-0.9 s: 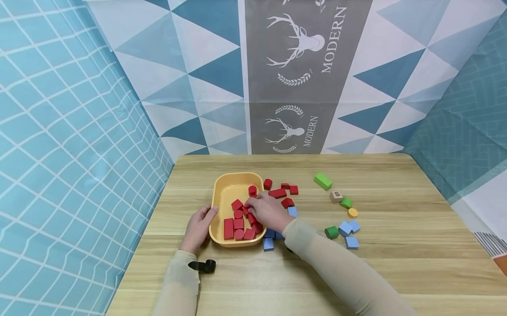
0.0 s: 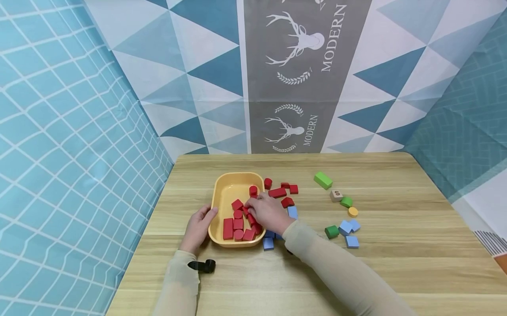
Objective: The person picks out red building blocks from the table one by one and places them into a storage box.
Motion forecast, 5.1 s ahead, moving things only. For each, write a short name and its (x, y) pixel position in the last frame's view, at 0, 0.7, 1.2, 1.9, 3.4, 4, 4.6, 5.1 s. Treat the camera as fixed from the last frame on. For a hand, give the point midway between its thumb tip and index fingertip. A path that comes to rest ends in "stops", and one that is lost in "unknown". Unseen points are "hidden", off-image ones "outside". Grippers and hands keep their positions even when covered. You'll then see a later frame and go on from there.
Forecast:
red cube block: hidden (271, 212) (270, 212) (257, 202) (257, 210) stops
small red block: (288, 202) hidden hidden hidden (284, 202) (283, 205) (281, 208) (279, 211)
right hand: (242, 211) (263, 191) (266, 216) (256, 204) (280, 207) (278, 210) (279, 213) (274, 214)

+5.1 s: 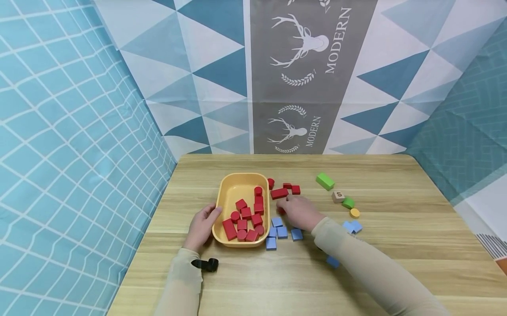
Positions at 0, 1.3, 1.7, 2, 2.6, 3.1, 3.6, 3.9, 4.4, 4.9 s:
small red block: (281, 211) (251, 205) stops
red cube block: (295, 190) (295, 190) (295, 190) (295, 190) (295, 190) (282, 177) (254, 200) (252, 203) (251, 202) (250, 199)
right hand: (277, 214) (243, 204) (244, 203) (261, 183) (289, 196) (274, 182) (246, 202) (246, 203) (243, 205) (261, 179)

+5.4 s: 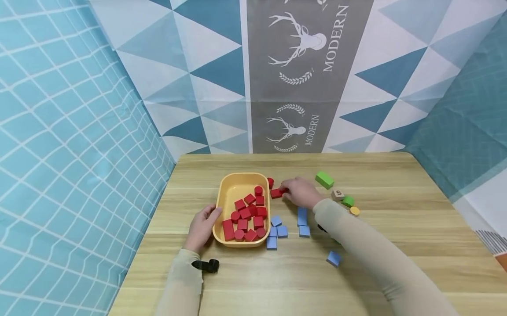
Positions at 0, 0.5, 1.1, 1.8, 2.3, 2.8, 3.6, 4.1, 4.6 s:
long red rectangular block: (277, 193) (279, 196) (238, 196) (230, 213) (232, 207) stops
red triangular block: (287, 184) (287, 184) (287, 184) (287, 184) (287, 184) (287, 184) (287, 186) (285, 185) (247, 192)
right hand: (278, 194) (278, 200) (237, 199) (224, 219) (226, 218) (230, 205) (283, 192) (280, 187) (242, 197)

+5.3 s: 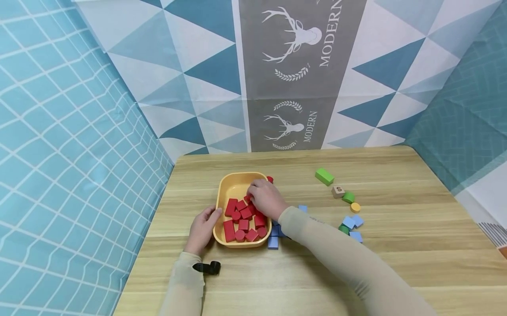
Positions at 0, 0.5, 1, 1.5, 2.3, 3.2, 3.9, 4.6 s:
red cylinder block: (270, 180) (270, 180) (270, 180) (270, 180) (270, 180) (270, 180) (267, 169) (239, 197)
right hand: (245, 198) (242, 199) (242, 197) (242, 197) (242, 195) (265, 181) (255, 172) (236, 206)

